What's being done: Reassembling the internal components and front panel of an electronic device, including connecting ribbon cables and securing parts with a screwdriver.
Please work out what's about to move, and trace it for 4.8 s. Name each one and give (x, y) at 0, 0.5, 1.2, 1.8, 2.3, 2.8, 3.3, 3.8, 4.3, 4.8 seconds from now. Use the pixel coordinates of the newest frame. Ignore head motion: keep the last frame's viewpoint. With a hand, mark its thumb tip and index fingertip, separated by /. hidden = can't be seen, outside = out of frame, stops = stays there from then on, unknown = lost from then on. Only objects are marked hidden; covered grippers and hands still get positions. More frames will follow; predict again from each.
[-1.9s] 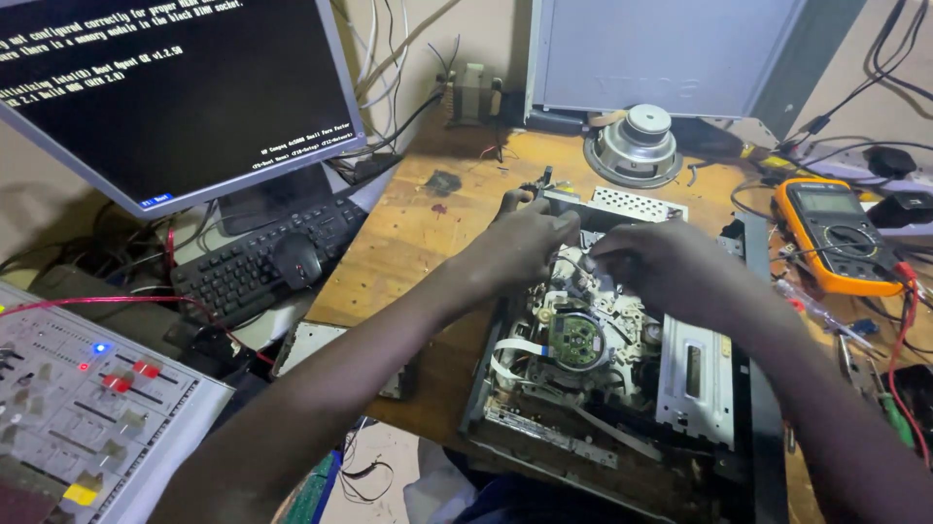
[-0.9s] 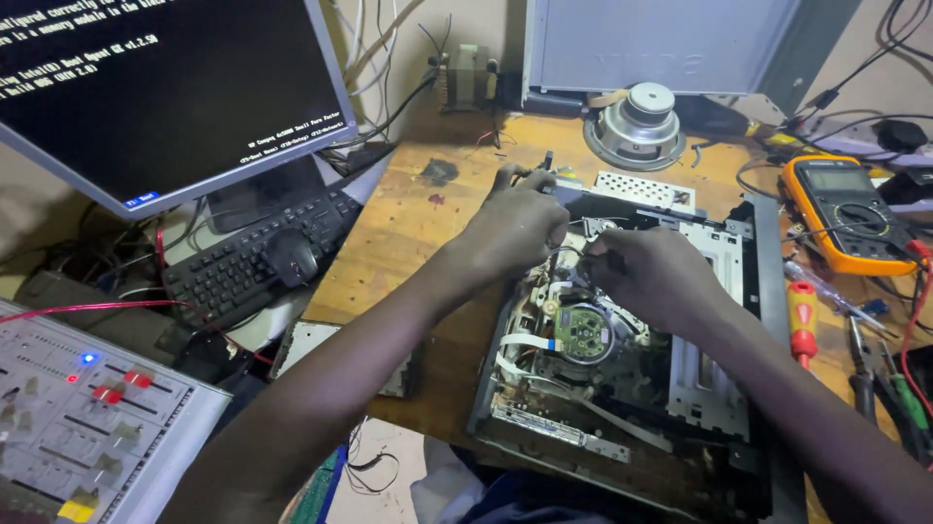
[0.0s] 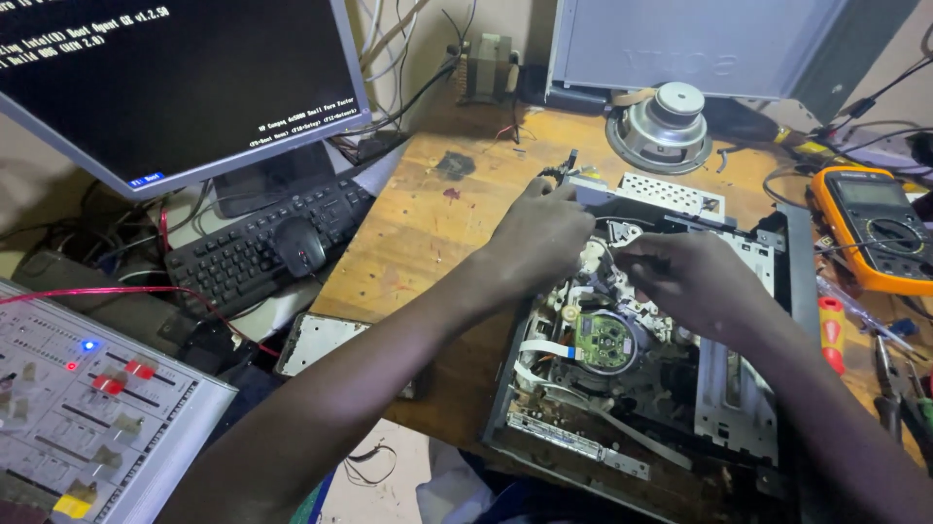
thin black wire with small white connector: (602, 245) (602, 248) (613, 218) (576, 206) (609, 245) (609, 252) (609, 258) (623, 263) (623, 260) (630, 250)
left hand: (581, 240)/(578, 243) (584, 246)/(579, 245) (578, 235)/(604, 223) (575, 217)/(589, 212) (590, 252)/(619, 247) (574, 277)/(571, 265) (720, 443)/(716, 448) (730, 497)/(728, 494) (763, 499)/(772, 492) (743, 454)/(732, 453)
right hand: (633, 267)/(617, 260) (624, 276)/(612, 262) (644, 222)/(619, 232) (638, 257)/(613, 246) (595, 271)/(593, 267) (594, 260)/(584, 264) (620, 273)/(580, 262) (598, 261)/(585, 264) (613, 267)/(589, 265) (610, 241)/(590, 245)

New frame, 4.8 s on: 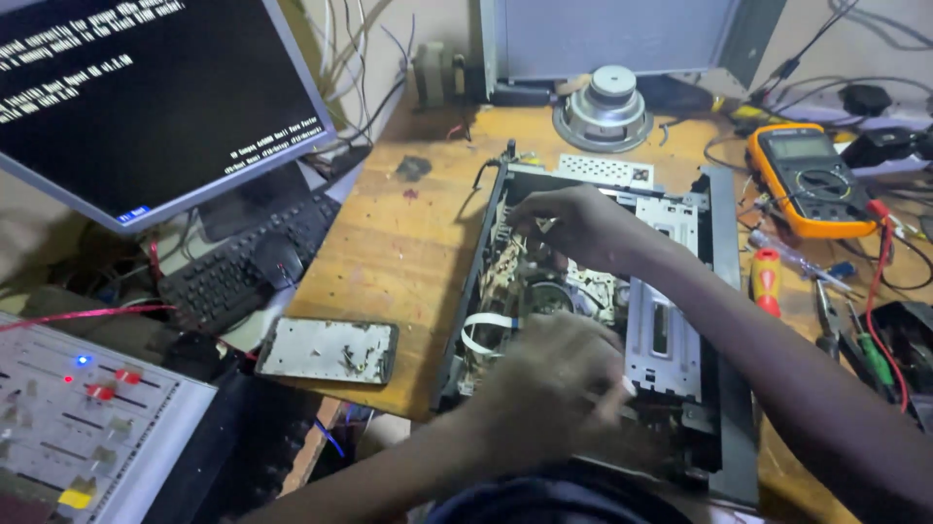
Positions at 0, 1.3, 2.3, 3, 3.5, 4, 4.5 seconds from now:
thin black wire with small white connector: (544, 224) (490, 248) (503, 243) (513, 251) (534, 207) stops
left hand: (623, 385)/(611, 385) (464, 239)/(473, 228) (493, 251)/(479, 229) (518, 271)/(505, 250) (621, 395)/(634, 379) (667, 438)/(660, 455) (657, 424)/(659, 438)
right hand: (524, 218)/(509, 224) (535, 199)/(512, 196) (540, 208)/(515, 211) (537, 211)/(517, 211) (532, 202)/(520, 199) (539, 206)/(528, 204) (538, 209)/(531, 203)

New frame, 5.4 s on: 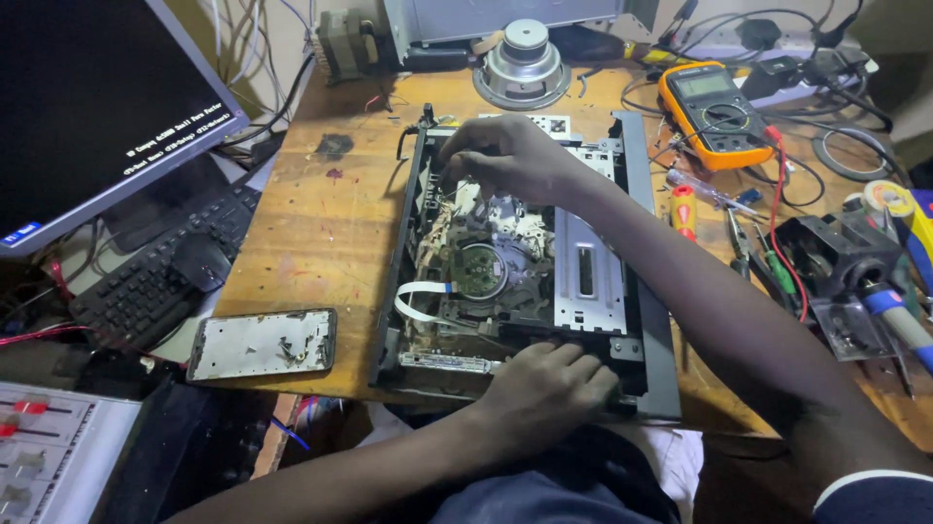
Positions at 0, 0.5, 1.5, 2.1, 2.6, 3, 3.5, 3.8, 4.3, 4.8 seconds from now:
left hand: (600, 380)/(592, 391) (604, 374)/(604, 384) (599, 378)/(598, 383) (572, 378)/(582, 375) (568, 377)/(578, 377) (586, 374)/(582, 376) (581, 377)/(582, 386) (587, 378)/(583, 390) (591, 380)/(588, 392) (598, 391)/(591, 398)

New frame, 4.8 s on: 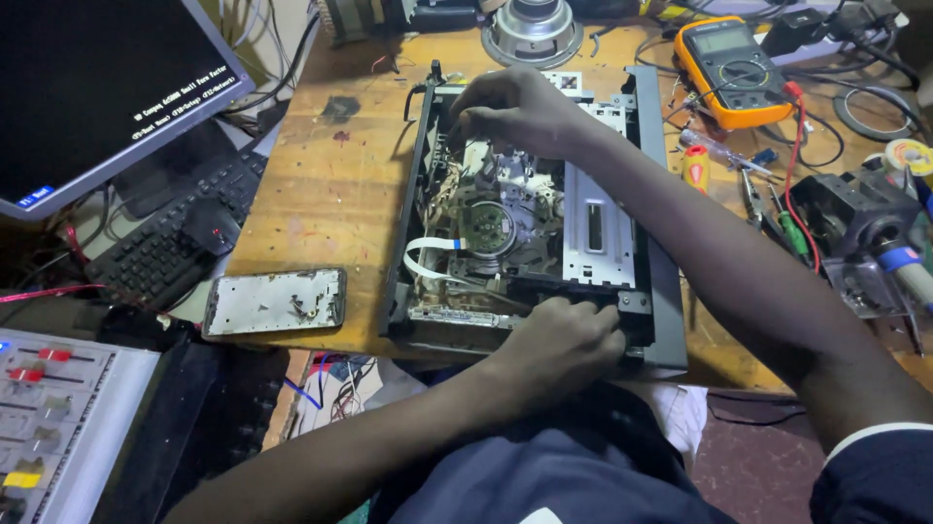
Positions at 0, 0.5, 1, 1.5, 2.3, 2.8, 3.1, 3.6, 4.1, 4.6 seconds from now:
thin black wire with small white connector: (456, 127) (450, 128) (438, 139) (454, 128) (461, 133) (461, 121) (466, 132) stops
left hand: (606, 344)/(598, 352) (582, 349)/(587, 346) (404, 178)/(409, 147) (456, 139)/(453, 113) (447, 164)/(442, 147) (412, 146)/(441, 129) (435, 169)/(441, 167) (449, 182)/(443, 169) (436, 160)/(440, 171) (432, 163)/(435, 175)
right hand: (464, 118)/(453, 120) (456, 114)/(449, 126) (455, 138)/(437, 135) (486, 120)/(458, 130) (488, 132)/(469, 128) (487, 108)/(473, 116) (494, 111)/(481, 117) (484, 119)/(476, 124) stops

